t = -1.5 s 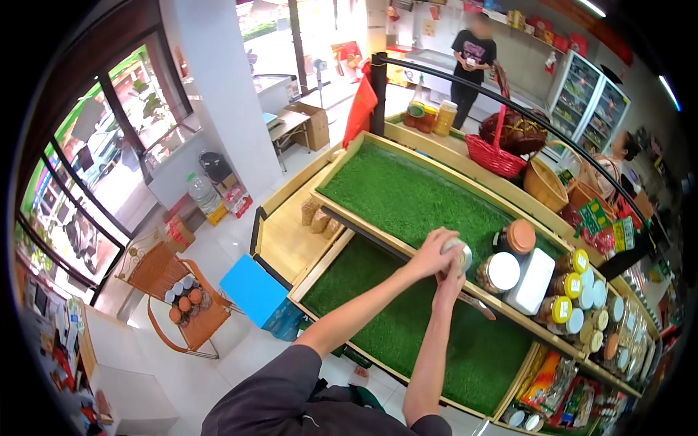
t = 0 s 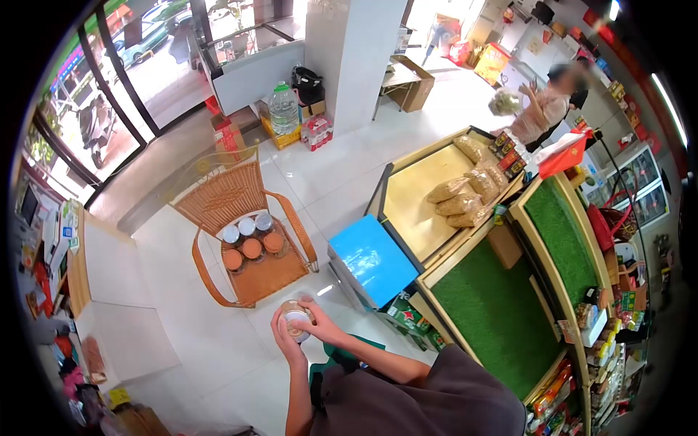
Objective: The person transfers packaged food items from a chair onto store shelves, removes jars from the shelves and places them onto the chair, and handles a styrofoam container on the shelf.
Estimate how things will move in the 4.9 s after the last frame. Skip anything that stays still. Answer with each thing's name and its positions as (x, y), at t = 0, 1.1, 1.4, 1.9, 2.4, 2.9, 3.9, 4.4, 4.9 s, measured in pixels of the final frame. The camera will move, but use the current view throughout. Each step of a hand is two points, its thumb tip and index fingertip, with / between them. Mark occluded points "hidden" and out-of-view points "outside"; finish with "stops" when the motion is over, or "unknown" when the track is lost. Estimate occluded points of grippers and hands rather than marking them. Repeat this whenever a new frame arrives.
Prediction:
small jar with white lid: (294, 322) (236, 274) stops
left hand: (281, 321)/(283, 310) (230, 273)/(238, 274) (234, 276)/(239, 278) (232, 283)/(238, 286) (226, 289)/(222, 287) (340, 321)/(336, 317) (510, 345)/(506, 344) (595, 309)/(591, 304) (592, 308)/(587, 303)
right hand: (296, 322)/(299, 302) (237, 266)/(242, 270) (236, 272)/(245, 273) (248, 284)/(257, 284) (310, 322)/(314, 325) (387, 401)/(382, 398) (530, 363)/(525, 361) (589, 326)/(585, 327) (587, 323)/(587, 327)

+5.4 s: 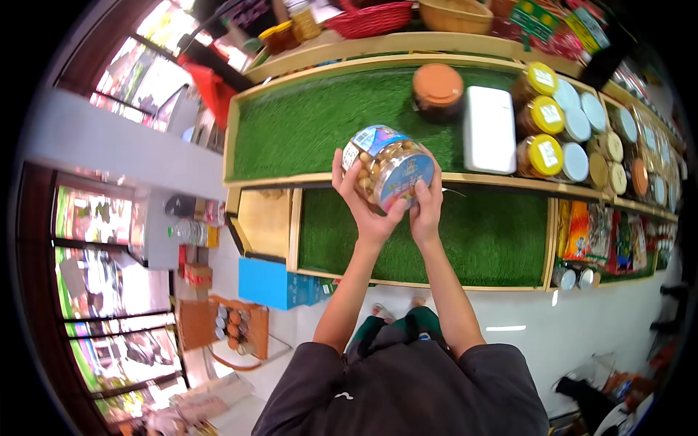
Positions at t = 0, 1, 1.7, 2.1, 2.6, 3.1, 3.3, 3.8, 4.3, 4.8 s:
peanut jar with blue label lid: (387, 167) (247, 352) (238, 349) (246, 339) stops
left hand: (406, 199)/(352, 162) (239, 365)/(240, 354) (233, 354)/(238, 352) (245, 343)/(252, 343) (252, 340)/(254, 342) (228, 353)/(230, 344) (207, 356)/(206, 344) (185, 364)/(185, 348) (193, 370)/(203, 355) (318, 400)/(320, 375)
right hand: (418, 180)/(420, 150) (247, 347)/(254, 343) (235, 345)/(245, 334) (244, 336)/(249, 328) (253, 333)/(258, 331) (240, 324)/(245, 326) (226, 322)/(231, 324) (192, 355)/(193, 350) (213, 360)/(213, 358) (329, 368)/(314, 359)

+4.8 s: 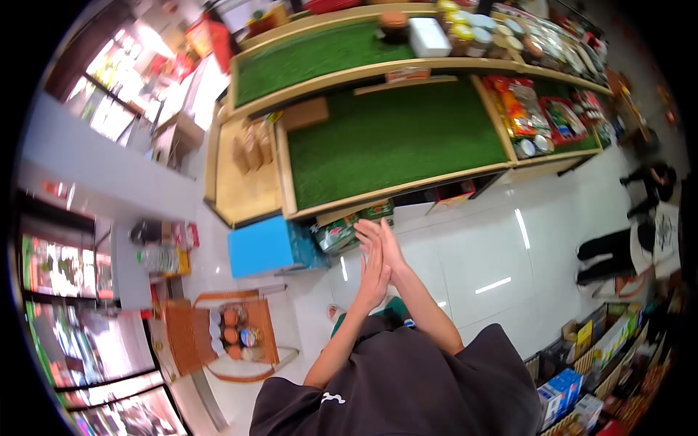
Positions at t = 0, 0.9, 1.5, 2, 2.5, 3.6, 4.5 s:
dark jar with orange lid: (393, 27) (393, 27) (392, 27) (377, 28) (368, 37) (344, 274) (253, 323)
left hand: (389, 267)/(376, 240) (398, 134)/(402, 134) (369, 141)/(360, 144) (402, 141)/(384, 143) (396, 148)/(381, 147) (333, 305)/(338, 290) (251, 332)/(262, 330)
right hand: (384, 220)/(362, 227) (411, 121)/(413, 118) (393, 18)/(404, 35) (378, 24)/(398, 30) (368, 29)/(375, 32) (341, 269)/(337, 264) (245, 323)/(245, 314)

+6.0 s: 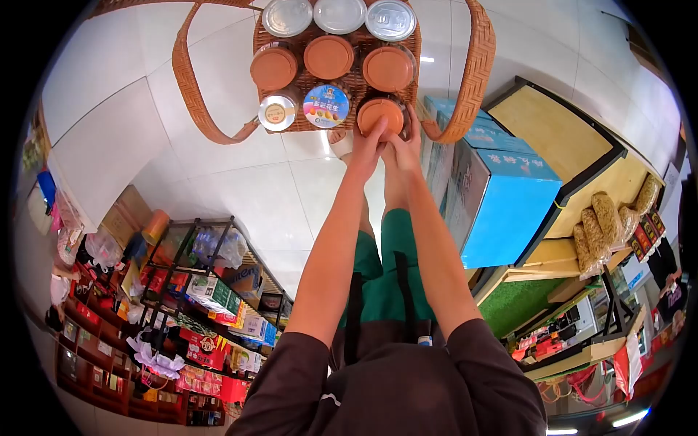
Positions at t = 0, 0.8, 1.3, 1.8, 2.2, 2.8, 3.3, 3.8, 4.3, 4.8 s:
left hand: (383, 120)/(371, 111) (375, 146)/(367, 141) (331, 186)/(327, 168) (315, 218)/(310, 209) (334, 230)/(326, 221) (422, 329)/(426, 320) (451, 370)/(456, 365) (491, 404)/(493, 403) (511, 383)/(515, 383) (511, 382)/(515, 382)
right hand: (385, 130)/(409, 105) (387, 132)/(416, 124) (438, 219)/(448, 195) (406, 285)/(412, 281) (356, 315)/(352, 309) (373, 341)/(373, 333) (370, 332)/(366, 323) (476, 387)/(474, 387) (507, 391)/(499, 395) (507, 395)/(499, 396)

